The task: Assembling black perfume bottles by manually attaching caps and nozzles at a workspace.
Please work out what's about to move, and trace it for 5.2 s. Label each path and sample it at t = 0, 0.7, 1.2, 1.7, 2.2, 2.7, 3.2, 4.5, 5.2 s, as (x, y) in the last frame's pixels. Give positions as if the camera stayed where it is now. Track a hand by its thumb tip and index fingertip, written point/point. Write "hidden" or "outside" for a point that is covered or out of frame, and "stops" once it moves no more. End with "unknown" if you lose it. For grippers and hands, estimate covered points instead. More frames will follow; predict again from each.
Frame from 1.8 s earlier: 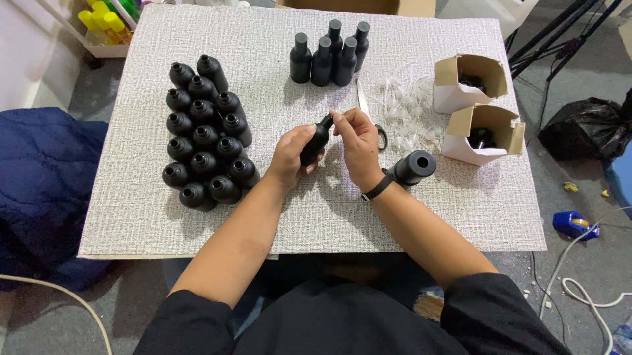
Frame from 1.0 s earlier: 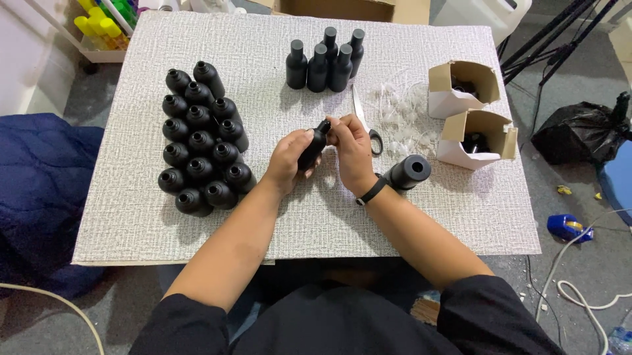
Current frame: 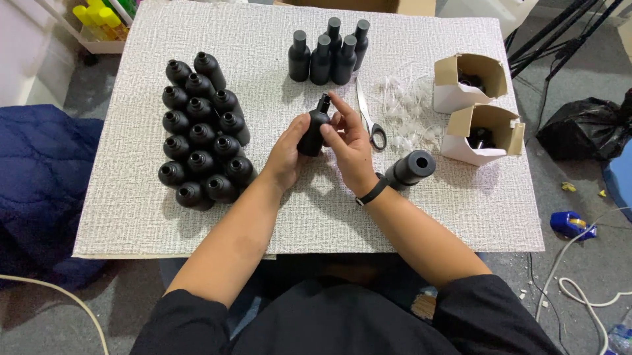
left hand: (307, 113)/(318, 126) (301, 117)/(330, 133) (303, 116)/(333, 137) (322, 127)/(324, 127) (312, 117)/(325, 118) (317, 122)/(318, 117) (309, 115)/(315, 113) (306, 113)/(320, 118) (314, 118)/(317, 114)
right hand: (324, 127)/(333, 95) (297, 165)/(331, 96) (306, 161)/(329, 101) (299, 155)/(332, 89) (309, 149)/(330, 97) (304, 147)/(331, 95) (302, 145)/(324, 95) (337, 119)/(327, 107) (334, 117)/(327, 104)

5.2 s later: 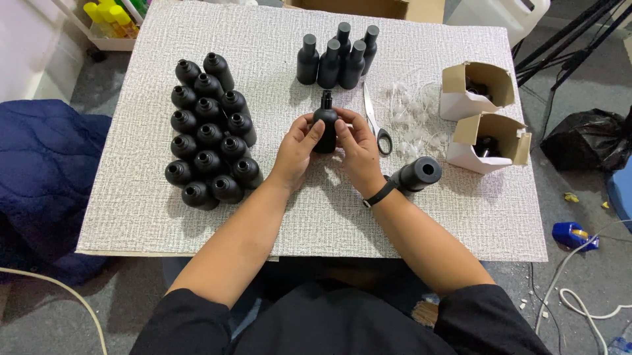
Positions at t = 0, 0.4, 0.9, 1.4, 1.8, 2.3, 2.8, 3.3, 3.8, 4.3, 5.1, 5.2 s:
left hand: (321, 122)/(325, 118) (313, 117)/(326, 122) (313, 112)/(320, 120) (307, 110)/(327, 124) (310, 113)/(324, 125) (312, 115)/(332, 145) (324, 121)/(325, 112) (300, 116)/(301, 108) (306, 118)/(306, 109) (298, 114)/(303, 103) stops
right hand: (341, 122)/(334, 109) (330, 131)/(334, 113) (325, 133)/(332, 110) (323, 136)/(332, 112) (327, 130)/(334, 110) (327, 134)/(330, 122) (317, 140)/(341, 125) (331, 126)/(335, 114) (328, 128)/(333, 120) (341, 120)/(336, 118) (329, 133)/(338, 113) (325, 135)/(337, 113)

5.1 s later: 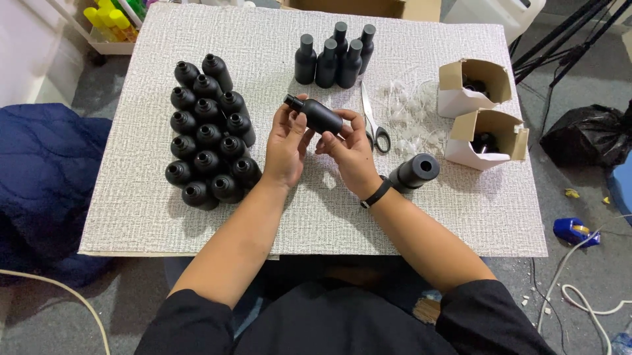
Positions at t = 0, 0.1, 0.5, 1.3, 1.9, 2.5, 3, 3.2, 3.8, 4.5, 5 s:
black perfume bottle with spray nozzle: (319, 115) (317, 117) (321, 116) (315, 125) (321, 132) (323, 133) (318, 128) (313, 123) (312, 126) (313, 128) (316, 131)
black bottle cap: hidden hidden hidden hidden hidden hidden (488, 67) (472, 48) (340, 109) (349, 110) (344, 112)
left hand: (302, 115)/(302, 100) (300, 115)/(301, 99) (303, 117)/(307, 103) (299, 113)/(328, 116) (306, 113)/(343, 130) (311, 113)/(344, 132) (305, 110)/(337, 126) (299, 106)/(331, 117) (300, 107)/(326, 117) (319, 123)/(314, 117) (332, 133)/(319, 117)
right hand: (326, 132)/(334, 112) (322, 134)/(334, 111) (344, 123)/(344, 113) (340, 139)/(350, 135) (480, 81)/(472, 73) (479, 84)/(465, 70) (484, 79)/(484, 62) (465, 64)/(476, 39) (339, 119)/(348, 97) (348, 114)/(355, 101) (353, 115)/(355, 109)

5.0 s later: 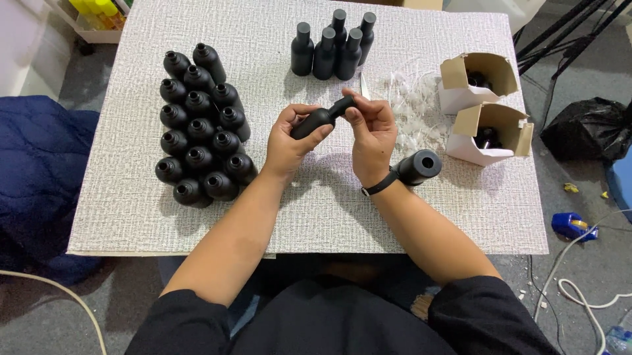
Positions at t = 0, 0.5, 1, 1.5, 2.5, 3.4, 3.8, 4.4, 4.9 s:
black perfume bottle with spray nozzle: (314, 124) (312, 130) (316, 135) (316, 136) (339, 118) (327, 130) (327, 136) stops
black bottle cap: (344, 105) (336, 105) (338, 109) (337, 112) (341, 86) (324, 101) (324, 105) stops
left hand: (331, 126)/(317, 109) (319, 122)/(313, 122) (320, 123)/(315, 128) (321, 123)/(316, 130) (321, 95)/(324, 94) (318, 89)/(329, 90) (317, 95)/(333, 98) (319, 98)/(334, 102) (316, 99)/(335, 103)
right hand: (352, 108)/(354, 101) (349, 110)/(349, 100) (351, 107)/(346, 98) (347, 111)/(346, 109) (332, 120)/(343, 93) (322, 129)/(319, 118) (327, 130)/(319, 125) (329, 125)/(316, 132) (330, 127)/(317, 132)

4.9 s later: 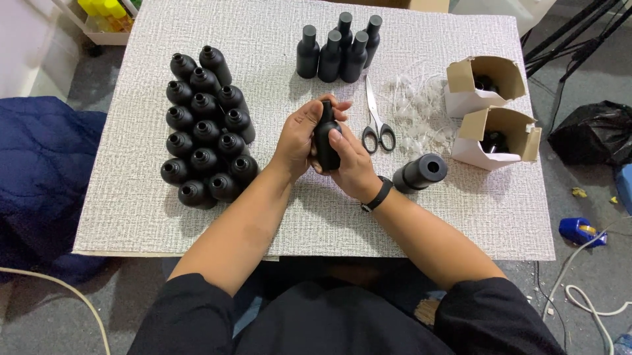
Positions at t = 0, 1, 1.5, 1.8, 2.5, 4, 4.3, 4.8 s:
black perfume bottle with spray nozzle: (328, 142) (326, 139) (327, 135) (338, 113) (343, 101) (334, 101) stops
black bottle cap: (327, 108) (322, 109) (317, 107) (318, 102) (312, 96) (303, 94) stops
left hand: (319, 101)/(338, 105) (319, 100)/(328, 96) (312, 98)/(321, 93) (309, 97)/(316, 87) (310, 98)/(308, 83) (308, 99)/(308, 85) (307, 100)/(308, 87) (308, 100)/(306, 78)
right hand: (333, 129)/(320, 134) (327, 130)/(315, 127) (331, 124)/(320, 124) (351, 105)/(346, 105) (349, 108)/(356, 82) (341, 114)/(359, 82) (350, 111)/(355, 92) (352, 110)/(357, 83)

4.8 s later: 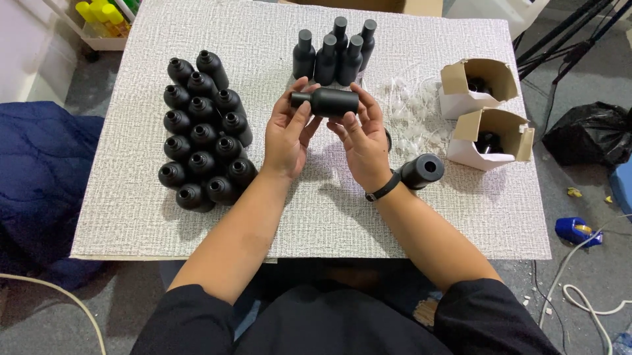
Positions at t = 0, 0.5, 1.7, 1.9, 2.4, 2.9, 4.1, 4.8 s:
left hand: (306, 103)/(303, 81) (305, 103)/(304, 92) (302, 106)/(303, 94) (302, 107)/(303, 94) (298, 101)/(301, 94) (294, 99)/(300, 84) (284, 102)/(327, 113) (285, 100)/(344, 112)
right hand: (349, 112)/(353, 86) (350, 111)/(356, 90) (345, 115)/(342, 100) (344, 116)/(348, 94) (342, 115)/(341, 96) (343, 113)/(333, 107) (355, 114)/(357, 93) (357, 115)/(362, 93)

